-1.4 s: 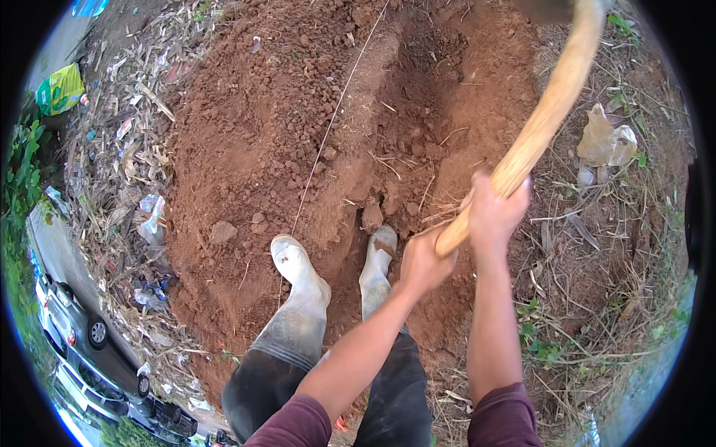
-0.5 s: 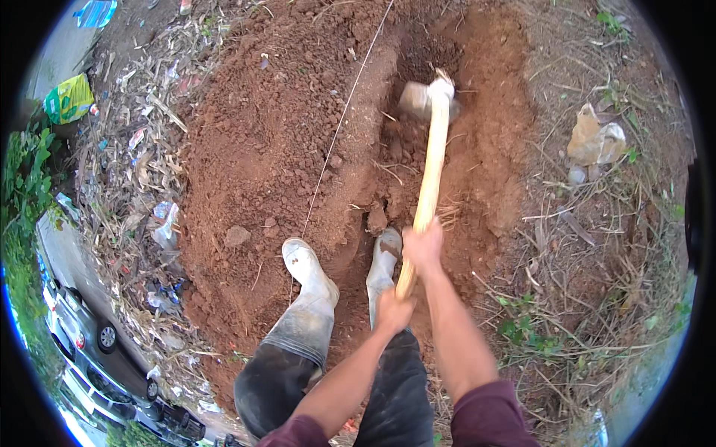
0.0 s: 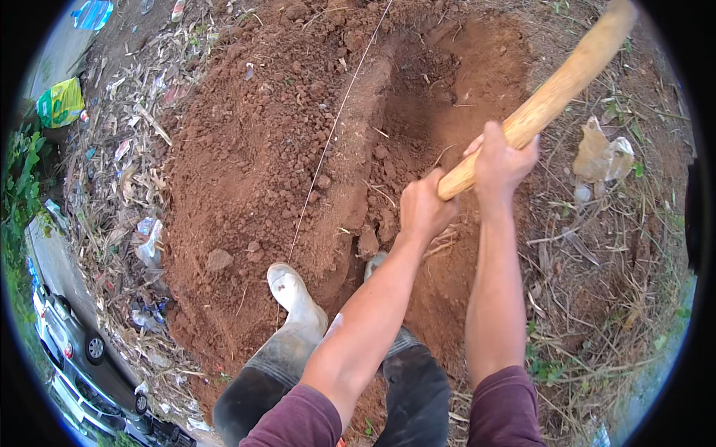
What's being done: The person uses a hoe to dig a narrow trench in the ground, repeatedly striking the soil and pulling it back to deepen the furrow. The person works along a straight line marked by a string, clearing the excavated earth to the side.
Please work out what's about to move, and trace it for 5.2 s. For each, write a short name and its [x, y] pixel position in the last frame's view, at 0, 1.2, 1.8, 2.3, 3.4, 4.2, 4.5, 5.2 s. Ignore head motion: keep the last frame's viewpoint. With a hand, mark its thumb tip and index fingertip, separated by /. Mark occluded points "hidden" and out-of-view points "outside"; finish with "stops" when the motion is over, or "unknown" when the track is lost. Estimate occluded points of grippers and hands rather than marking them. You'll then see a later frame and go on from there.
hoe with wooden handle: [565, 85] [581, 97] [575, 107] [503, 141] [464, 96] [458, 120] [603, 113] [459, 109]
left hand: [448, 194]/[444, 185] [445, 230]/[439, 226] [450, 241]/[446, 237] [465, 300]/[461, 291] [420, 213]/[421, 206] [438, 245]/[430, 242] [467, 222]/[462, 220] [450, 234]/[443, 225]
right hand: [482, 135]/[496, 129] [467, 184]/[478, 179] [470, 187]/[484, 189] [458, 244]/[469, 238] [434, 151]/[442, 151] [435, 187]/[444, 182] [489, 171]/[504, 176] [439, 166]/[447, 163]

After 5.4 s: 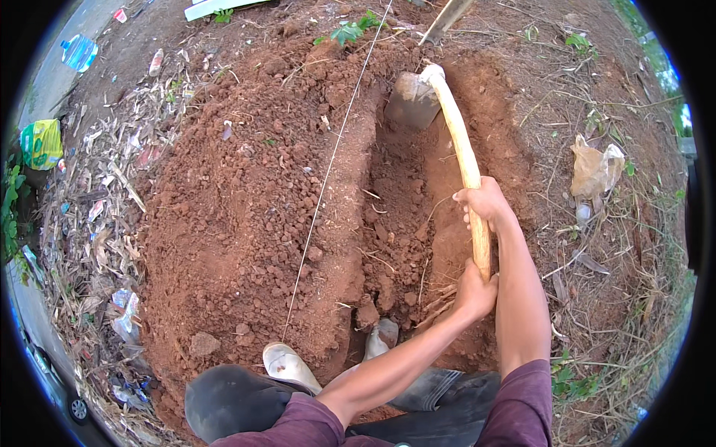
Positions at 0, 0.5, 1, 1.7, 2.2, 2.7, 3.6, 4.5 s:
hoe with wooden handle: [463, 148] [442, 158] [459, 150] [460, 153] [598, 135] [505, 155] [469, 181] [532, 174]
left hand: [498, 273]/[479, 265] [436, 293]/[426, 283] [480, 278]/[466, 267] [421, 289]/[416, 273] [451, 242]/[450, 241] [445, 307]/[441, 295] [460, 331]/[453, 319] [465, 331]/[461, 320]
right hand: [455, 196]/[466, 192] [425, 223]/[433, 219] [442, 183]/[454, 185] [427, 220]/[434, 218] [490, 188]/[499, 188] [457, 238]/[468, 234] [453, 260]/[457, 259] [474, 279]/[487, 271]

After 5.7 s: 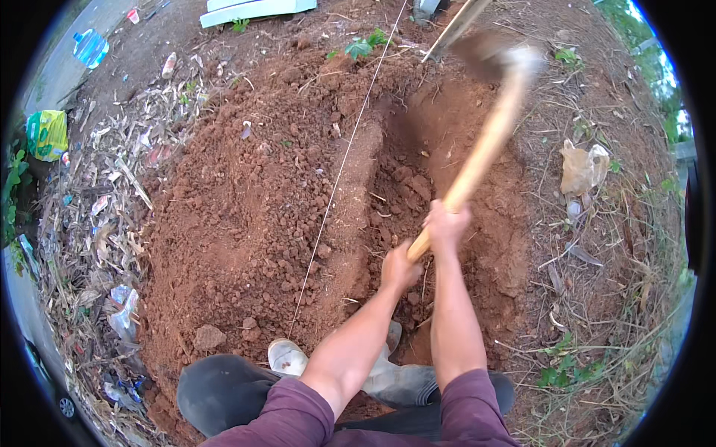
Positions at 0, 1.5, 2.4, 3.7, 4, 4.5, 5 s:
hoe with wooden handle: [493, 136] [558, 121] [461, 156] [572, 106] [446, 182] [551, 104] [428, 209]
left hand: [433, 258]/[432, 246] [430, 238]/[429, 232] [479, 270]/[468, 260] [460, 258]/[456, 254] [424, 307]/[419, 298] [465, 256]/[464, 244] [423, 352]/[417, 343]
right hand: [449, 200]/[459, 198] [460, 185]/[466, 185] [446, 190]/[452, 192] [485, 193]/[498, 188] [421, 239]/[428, 234] [482, 179]/[501, 174] [413, 287]/[427, 279]

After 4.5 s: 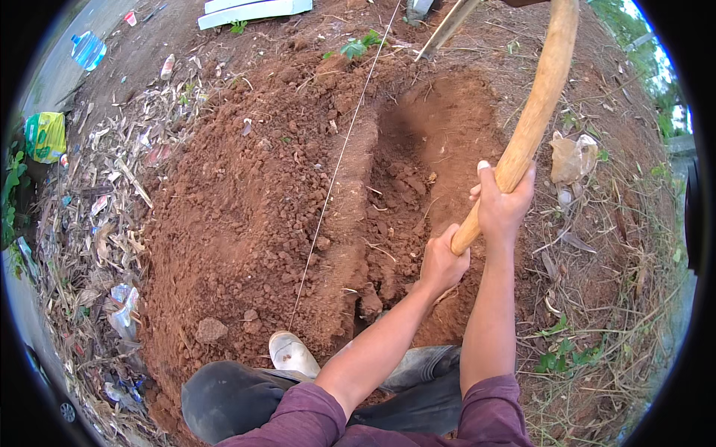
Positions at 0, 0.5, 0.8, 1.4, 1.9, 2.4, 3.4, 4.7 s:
hoe with wooden handle: [544, 98] [429, 203] [589, 111] [523, 156] [450, 230] [451, 188] [528, 153] [485, 194]
left hand: [465, 247]/[464, 236] [426, 343]/[420, 335] [471, 266]/[466, 258] [452, 343]/[445, 331] [439, 387]/[430, 378] [450, 315]/[443, 305] [466, 338]/[462, 320] [456, 366]/[448, 358]
right hand: [479, 171]/[497, 166] [416, 279]/[429, 271] [508, 184]/[526, 176] [472, 264]/[482, 252] [433, 311]/[443, 303] [448, 230]/[456, 227] [485, 252]/[498, 238] [457, 292]/[471, 273]

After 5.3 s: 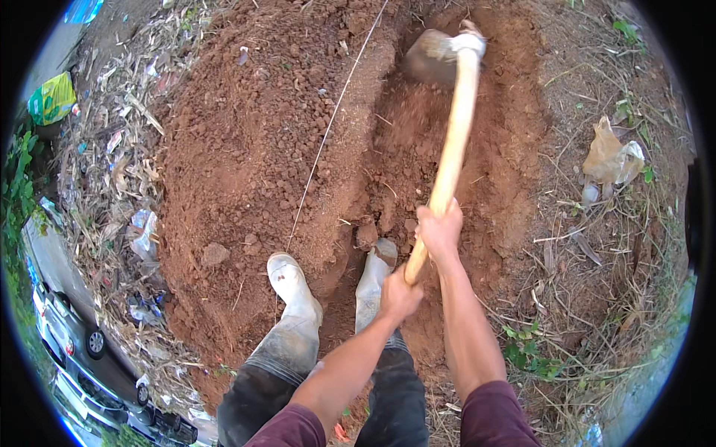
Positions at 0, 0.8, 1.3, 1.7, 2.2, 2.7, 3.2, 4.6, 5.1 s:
hoe with wooden handle: [456, 134] [480, 168] [454, 115] [449, 148] [437, 169] [444, 146] [450, 171] [454, 238] [340, 323]
left hand: [417, 279]/[415, 266] [431, 331]/[427, 318] [457, 238]/[452, 234] [455, 287]/[450, 277] [440, 306]/[431, 303] [502, 268]/[490, 268] [464, 304]/[454, 295] [438, 390]/[430, 369] outside
right hand: [424, 206]/[435, 200] [439, 264]/[455, 249] [443, 152]/[460, 144] [433, 187]/[447, 177] [413, 194]/[421, 193] [449, 169]/[454, 175] [436, 199]/[442, 199] [437, 281]/[442, 276] [287, 380]/[296, 376]

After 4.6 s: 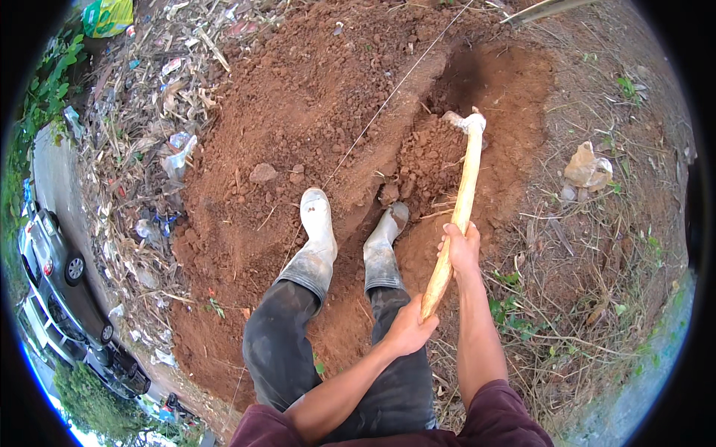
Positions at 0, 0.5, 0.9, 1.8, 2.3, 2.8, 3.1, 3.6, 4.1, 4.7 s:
hoe with wooden handle: [467, 192] [382, 223] [478, 148] [462, 164] [451, 182] [404, 175] [506, 106] [452, 169] [452, 178] [465, 140]
left hand: [437, 316]/[431, 300] [280, 375]/[275, 353] [364, 292]/[350, 273] [445, 241]/[450, 266] [421, 282]/[411, 296] [278, 322]/[279, 309] [462, 206]/[455, 195] [456, 272]/[451, 268] [439, 289]/[429, 286] [328, 273]/[323, 258]
right hand: [449, 223]/[452, 223] [328, 264]/[333, 264] [425, 168]/[438, 168] [442, 203]/[464, 194] [427, 188]/[429, 193] [336, 215]/[355, 207] [473, 124]/[487, 126] [436, 212]/[456, 205] [420, 206]/[429, 207] [415, 146]/[435, 146]

